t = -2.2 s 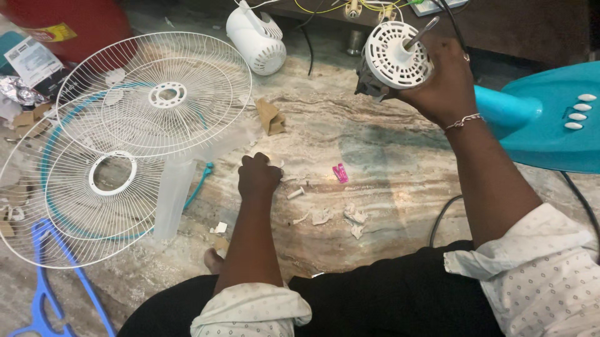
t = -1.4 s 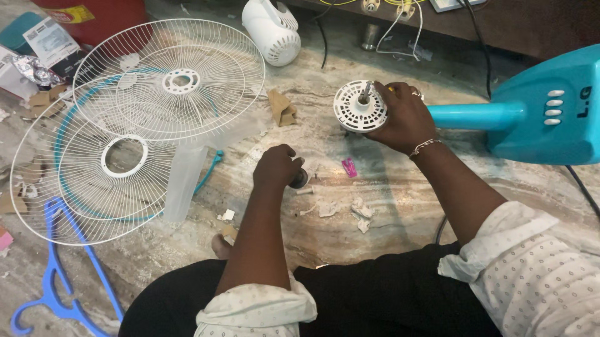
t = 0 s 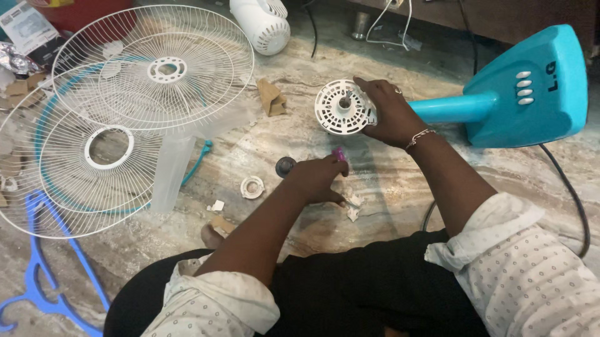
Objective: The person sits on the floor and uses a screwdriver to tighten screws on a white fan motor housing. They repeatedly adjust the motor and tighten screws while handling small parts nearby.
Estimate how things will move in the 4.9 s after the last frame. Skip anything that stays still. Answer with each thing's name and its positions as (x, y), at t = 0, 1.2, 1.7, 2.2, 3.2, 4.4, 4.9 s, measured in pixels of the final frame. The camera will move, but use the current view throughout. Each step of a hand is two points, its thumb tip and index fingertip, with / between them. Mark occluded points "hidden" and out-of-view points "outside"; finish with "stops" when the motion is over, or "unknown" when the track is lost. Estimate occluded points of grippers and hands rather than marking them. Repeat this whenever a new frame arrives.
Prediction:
teal table fan with white motor housing: (452, 110) (451, 107) (451, 106) (450, 105) (451, 107) (447, 101) (444, 100)
white plastic ring nut: (252, 187) (252, 190) hidden hidden hidden (242, 148) (242, 148)
left hand: (340, 206)/(342, 175) (257, 193)/(248, 169) (248, 168)/(248, 156) (278, 153)/(282, 142) (273, 143)/(270, 139) (310, 110)/(305, 105) (329, 103)/(326, 91)
right hand: (359, 132)/(355, 78) (359, 130)/(353, 80) (359, 128)/(353, 78) (359, 129)/(353, 80) (358, 129)/(352, 81) (357, 130)/(349, 90) (357, 133)/(348, 86)

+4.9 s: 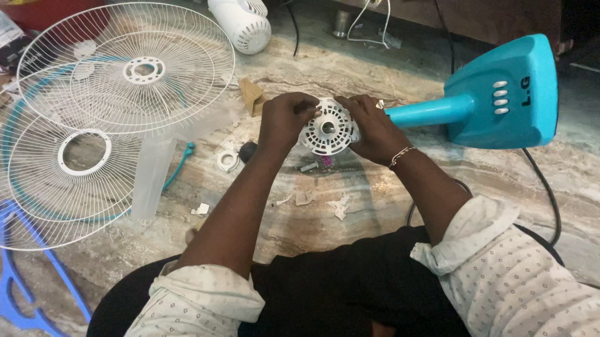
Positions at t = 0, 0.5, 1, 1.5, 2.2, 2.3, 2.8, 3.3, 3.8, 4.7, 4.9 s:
yellow-handled screwdriver: hidden hidden hidden hidden hidden hidden hidden hidden hidden (359, 82) (362, 63)
left hand: (318, 115)/(314, 102) (321, 118)/(321, 109) (309, 118)/(312, 113) (312, 120)/(306, 112) (310, 119)/(308, 110) (306, 117)/(308, 109) (307, 120)/(307, 115) (309, 114)/(310, 106) (310, 118)/(311, 109) (314, 114)/(314, 105) (315, 113)/(314, 104)
right hand: (346, 144)/(336, 98) (348, 148)/(333, 98) (337, 150)/(324, 99) (335, 152)/(324, 97) (334, 154)/(323, 95) (335, 154)/(323, 96) (334, 155)/(324, 97) (333, 153)/(320, 96) (335, 152)/(323, 95) (348, 84)/(349, 65) (347, 67)/(351, 47)

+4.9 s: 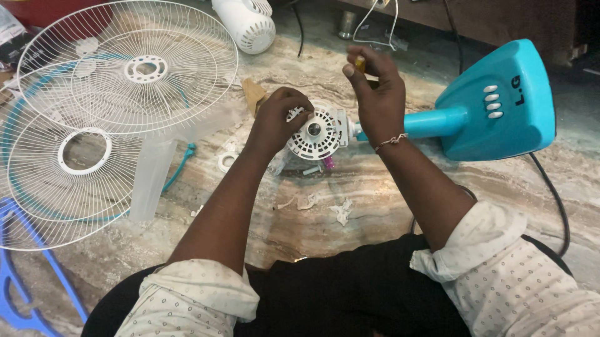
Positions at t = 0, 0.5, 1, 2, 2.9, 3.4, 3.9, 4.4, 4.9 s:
yellow-handled screwdriver: (359, 67) (332, 92) (332, 97) (334, 109) (333, 89) (324, 93) (325, 92) (315, 98) (318, 94)
right hand: (344, 71)/(349, 52) (330, 82)/(336, 58) (329, 86)/(336, 61) (319, 121)/(324, 98) (335, 83)/(342, 54) (326, 92)/(329, 70) (320, 98)/(322, 79) (313, 107)/(312, 89) (314, 105)/(310, 74)

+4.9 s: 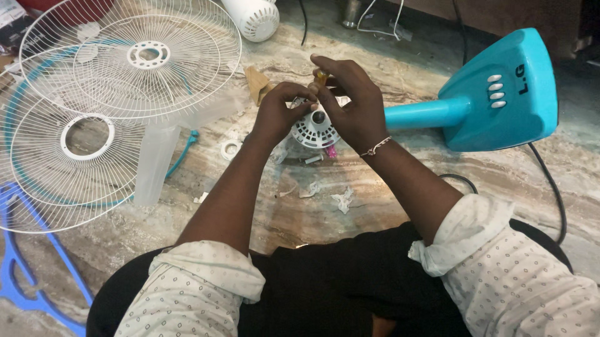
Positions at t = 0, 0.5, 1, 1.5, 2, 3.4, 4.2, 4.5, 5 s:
yellow-handled screwdriver: (321, 80) (320, 87) (319, 86) (320, 86) (323, 82) (329, 85) stops
right hand: (316, 91)/(313, 59) (314, 95)/(309, 71) (315, 97)/(310, 69) (317, 97)/(305, 66) (322, 84)/(315, 53) (332, 84)/(329, 60) (332, 88)/(329, 64) (331, 86)/(330, 62) (329, 88)/(326, 66)

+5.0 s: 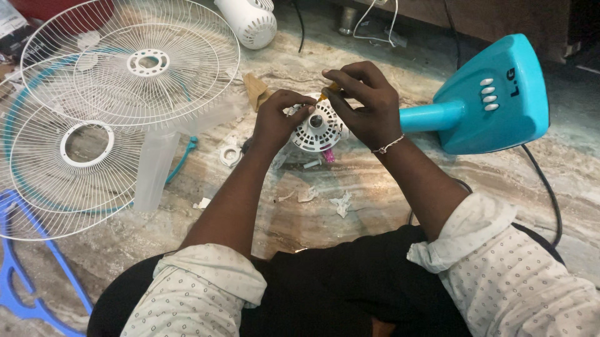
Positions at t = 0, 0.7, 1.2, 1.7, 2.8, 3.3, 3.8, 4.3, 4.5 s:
right hand: (328, 94)/(325, 72) (321, 97)/(312, 67) (318, 95)/(308, 63) (317, 95)/(307, 65) (318, 94)/(307, 61) (348, 71)/(340, 59) (323, 114)/(322, 107) (323, 103)/(325, 96) (319, 104)/(324, 96)

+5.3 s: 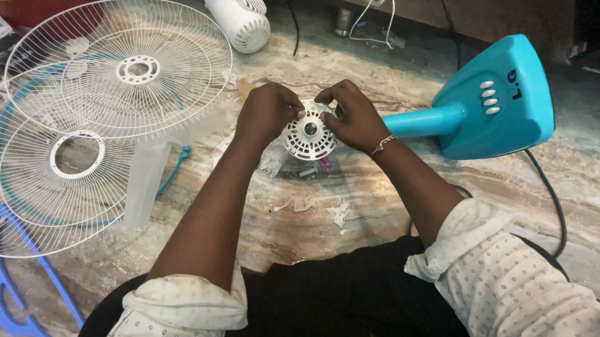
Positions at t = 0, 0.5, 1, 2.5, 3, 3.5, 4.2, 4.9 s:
right hand: (325, 119)/(320, 100) (325, 119)/(318, 97) (323, 118)/(322, 88) (322, 83)/(334, 63) (318, 86)/(334, 67) (315, 88)/(334, 69) (314, 89)/(333, 71) (318, 93)/(319, 57)

